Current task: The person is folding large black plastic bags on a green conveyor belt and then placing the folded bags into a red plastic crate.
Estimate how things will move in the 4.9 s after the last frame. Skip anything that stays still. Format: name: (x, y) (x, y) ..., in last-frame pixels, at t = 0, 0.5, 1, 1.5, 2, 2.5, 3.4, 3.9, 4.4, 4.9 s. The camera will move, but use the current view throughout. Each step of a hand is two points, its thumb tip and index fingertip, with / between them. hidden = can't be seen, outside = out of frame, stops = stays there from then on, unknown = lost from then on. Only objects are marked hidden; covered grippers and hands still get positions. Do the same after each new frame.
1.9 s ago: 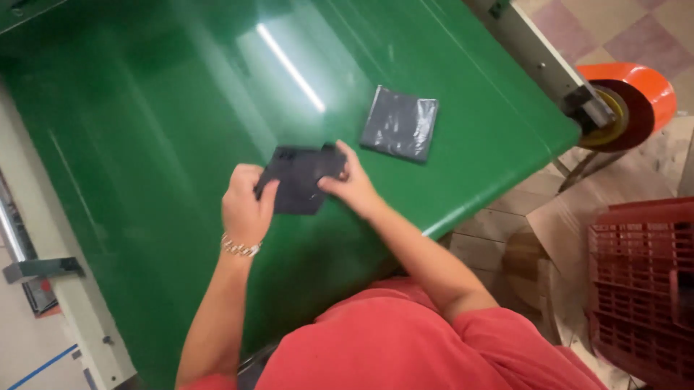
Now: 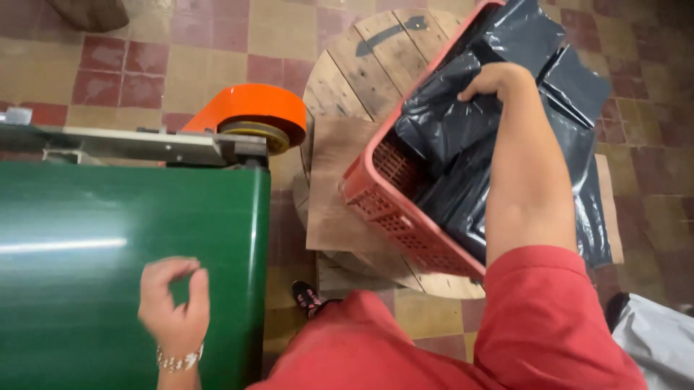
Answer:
black plastic bag: (447, 114) (435, 151) (430, 147) (436, 123) hidden hidden hidden hidden hidden hidden
black plastic bag: (442, 121) (434, 157) (430, 153) hidden hidden hidden hidden hidden hidden hidden
black plastic bag: hidden hidden hidden hidden hidden outside outside outside outside (91, 347)
right hand: (459, 102)/(473, 97) (433, 128)/(441, 122) (433, 121)/(447, 103) (404, 124)/(412, 113) (216, 139)/(216, 124) (140, 339)/(132, 332) (242, 274)/(246, 244) (241, 269)/(248, 241) (227, 274)/(225, 279) outside/(6, 270)

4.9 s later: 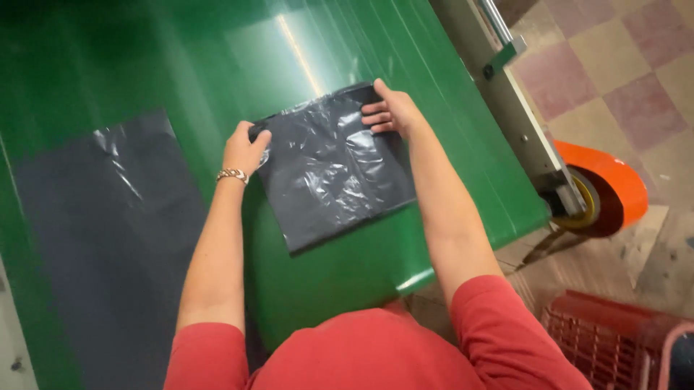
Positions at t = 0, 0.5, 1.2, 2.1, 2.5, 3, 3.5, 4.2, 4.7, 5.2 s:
black plastic bag: (334, 168) (335, 171) (343, 195) (334, 198) (365, 205) (378, 198) (373, 198) stops
black plastic bag: (117, 255) (117, 255) (117, 255) (117, 255) (117, 255) (117, 255) (117, 255) (144, 310) (125, 301) (145, 274)
left hand: (269, 135)/(259, 132) (279, 138)/(259, 130) (270, 198)/(276, 197) (323, 252)/(307, 221) (352, 251)/(348, 249) (351, 189)/(336, 194) (251, 335)/(228, 315) (231, 359)/(220, 350) outside (84, 327)/(70, 322)
right hand: (376, 81)/(379, 94) (355, 110)/(362, 90) (407, 196)/(398, 194) (366, 180)/(376, 148) (344, 263)/(331, 241) (394, 212)/(389, 213) (299, 327)/(287, 320) (243, 356)/(211, 333) (228, 378)/(226, 361) (224, 261)/(219, 230)

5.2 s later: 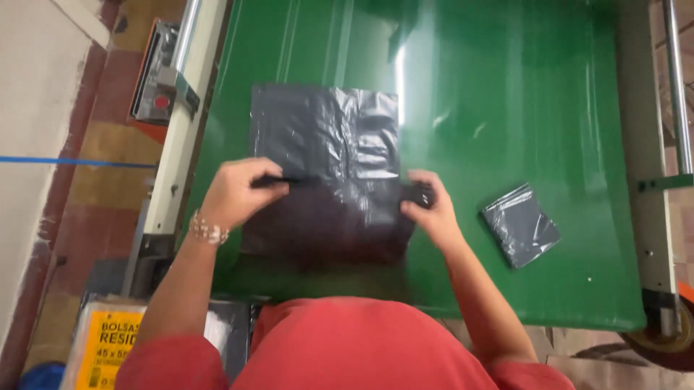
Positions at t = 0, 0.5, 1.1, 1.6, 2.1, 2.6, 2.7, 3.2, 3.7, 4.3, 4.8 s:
black plastic bag: (327, 177) (323, 158) (324, 150) (321, 149) (321, 152) (317, 162) (315, 161) (315, 180) (315, 194) (329, 209) (344, 217)
left hand: (285, 189)/(280, 178) (276, 96)/(264, 95) (258, 193)/(252, 195) (264, 192)/(255, 193) (256, 194)/(245, 184) (339, 207)/(330, 171) (338, 197)/(326, 165) (226, 125)/(271, 142) (255, 187)/(236, 158) (305, 263)/(296, 257) (308, 257)/(292, 234)
right hand: (400, 204)/(411, 177) (383, 103)/(395, 85) (383, 204)/(402, 190) (386, 197)/(399, 186) (386, 195)/(397, 176) (357, 116)/(372, 78) (354, 114)/(368, 93) (372, 168)/(370, 165) (376, 218)/(371, 218) (306, 262)/(300, 247) (309, 260)/(295, 235)

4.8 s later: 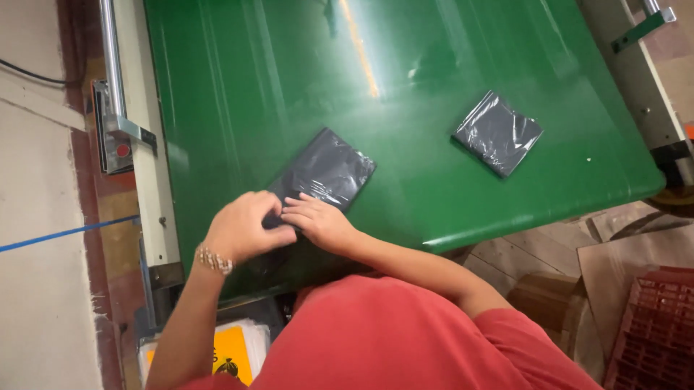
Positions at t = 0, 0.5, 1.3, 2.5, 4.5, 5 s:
black plastic bag: (498, 133) (498, 133) (498, 133) (500, 123) outside hidden
black plastic bag: (320, 182) (284, 206) (303, 203) (500, 128) outside outside
left hand: (297, 229)/(277, 214) (216, 208)/(219, 217) (297, 261)/(284, 261) (479, 106)/(462, 101) unknown
right hand: (301, 232)/(283, 215) (314, 167)/(302, 161) (302, 253)/(288, 236) (509, 133)/(539, 109) outside outside

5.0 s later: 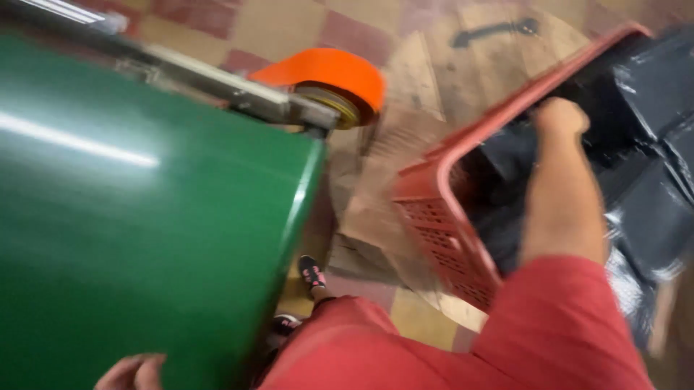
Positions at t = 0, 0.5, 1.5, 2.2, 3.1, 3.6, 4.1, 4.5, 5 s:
left hand: (170, 366)/(145, 359) outside outside outside outside outside outside outside outside
right hand: (535, 111)/(550, 110) (349, 174)/(341, 155) outside outside outside outside outside outside outside

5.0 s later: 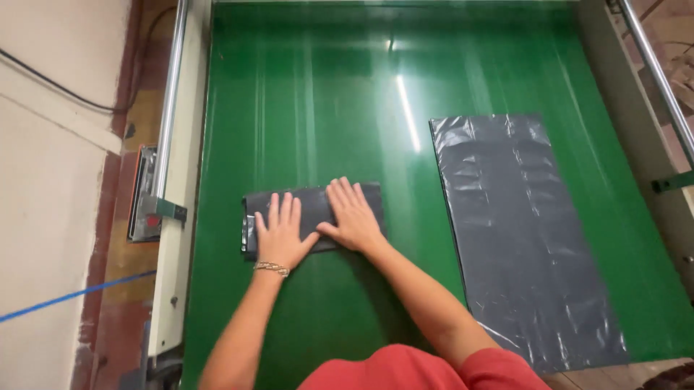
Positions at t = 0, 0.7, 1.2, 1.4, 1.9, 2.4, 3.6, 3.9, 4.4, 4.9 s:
black plastic bag: (312, 219) (330, 278) (332, 271) (309, 285) (315, 293) stops
black plastic bag: (520, 233) (520, 233) (520, 233) (520, 233) (492, 226) (508, 239) (465, 233) (479, 239) (475, 258) (486, 260)
left hand: (316, 236)/(298, 200) (327, 299)/(325, 299) (303, 265)/(296, 264) (279, 279)/(264, 273) outside/(511, 338) (462, 356)/(473, 341) (478, 216)/(467, 207) (426, 203)/(456, 213) (431, 250)/(413, 225) (451, 288)/(443, 289)
right hand: (317, 228)/(329, 188) (329, 336)/(318, 325) (369, 290)/(365, 280) (501, 313)/(500, 308) (567, 317)/(586, 320) (631, 334)/(623, 320) (508, 185)/(516, 173) (551, 211)/(556, 203) (556, 289)/(553, 289) (514, 313)/(513, 281)

